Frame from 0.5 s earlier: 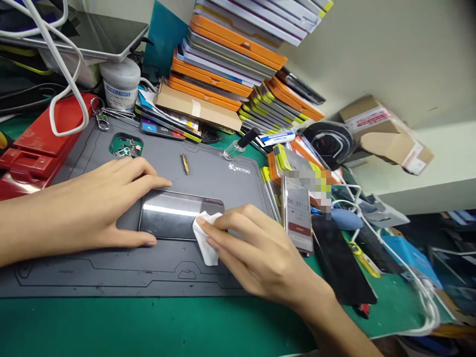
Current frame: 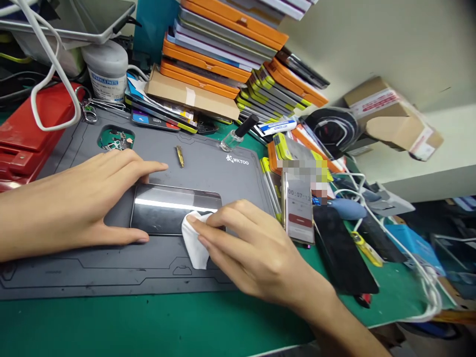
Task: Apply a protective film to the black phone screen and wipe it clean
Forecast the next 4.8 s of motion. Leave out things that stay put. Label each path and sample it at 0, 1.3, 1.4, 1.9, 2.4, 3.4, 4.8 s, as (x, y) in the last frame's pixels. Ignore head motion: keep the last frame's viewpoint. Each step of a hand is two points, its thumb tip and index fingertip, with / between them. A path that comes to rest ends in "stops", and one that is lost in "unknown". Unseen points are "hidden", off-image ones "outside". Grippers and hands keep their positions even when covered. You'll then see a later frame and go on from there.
white cleaning wipe: (196, 238) (204, 226) (201, 226) (193, 216) (169, 210) (128, 214) (165, 242)
left hand: (150, 234)/(166, 171) (149, 235)/(167, 171) (148, 232)/(167, 171) (148, 235)/(164, 172) (144, 234)/(161, 175) (125, 160)/(143, 148) unknown
right hand: (207, 233)/(193, 220) (211, 225)/(198, 215) (208, 229)/(195, 215) (199, 216)/(189, 198) (175, 211)/(167, 197) (125, 217)/(132, 206) (167, 247)/(164, 227)

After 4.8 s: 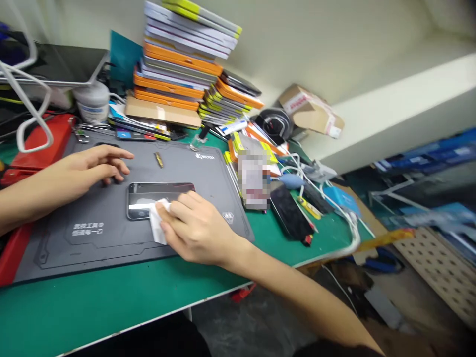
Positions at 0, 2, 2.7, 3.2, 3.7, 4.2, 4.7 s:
white cleaning wipe: (158, 220) (163, 215) (176, 200) (169, 209) (175, 205) (198, 164) (198, 164)
right hand: (159, 221)/(156, 212) (168, 226)/(162, 208) (179, 202)/(174, 192) (171, 220)/(166, 200) (183, 201)/(174, 199) (203, 185)/(185, 179) (204, 202)/(195, 192)

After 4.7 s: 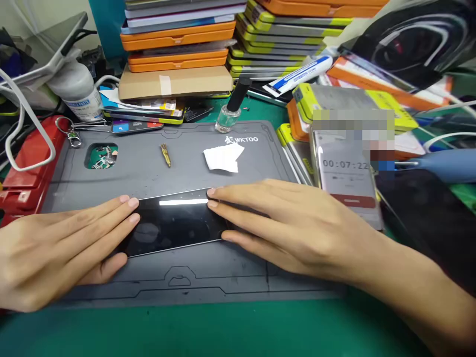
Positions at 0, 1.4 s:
left hand: (109, 258)/(139, 232) (122, 259)/(149, 243)
right hand: (228, 227)/(213, 209) (239, 246)/(218, 243)

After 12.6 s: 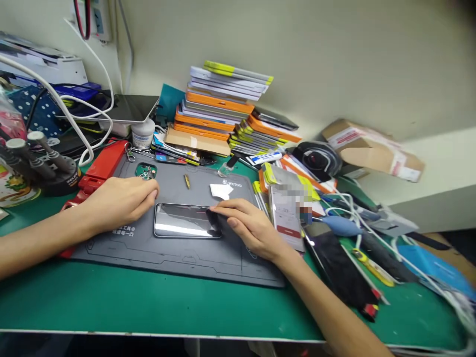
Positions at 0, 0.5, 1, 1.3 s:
white cleaning wipe: (221, 190) (221, 190) (221, 190) (211, 185)
left hand: (153, 193)/(147, 200) (151, 193)/(147, 197) (153, 192)/(141, 197) (145, 200)/(142, 187)
right hand: (230, 218)/(211, 209) (227, 254)/(213, 225) (241, 217)/(227, 202) (209, 190)/(211, 176)

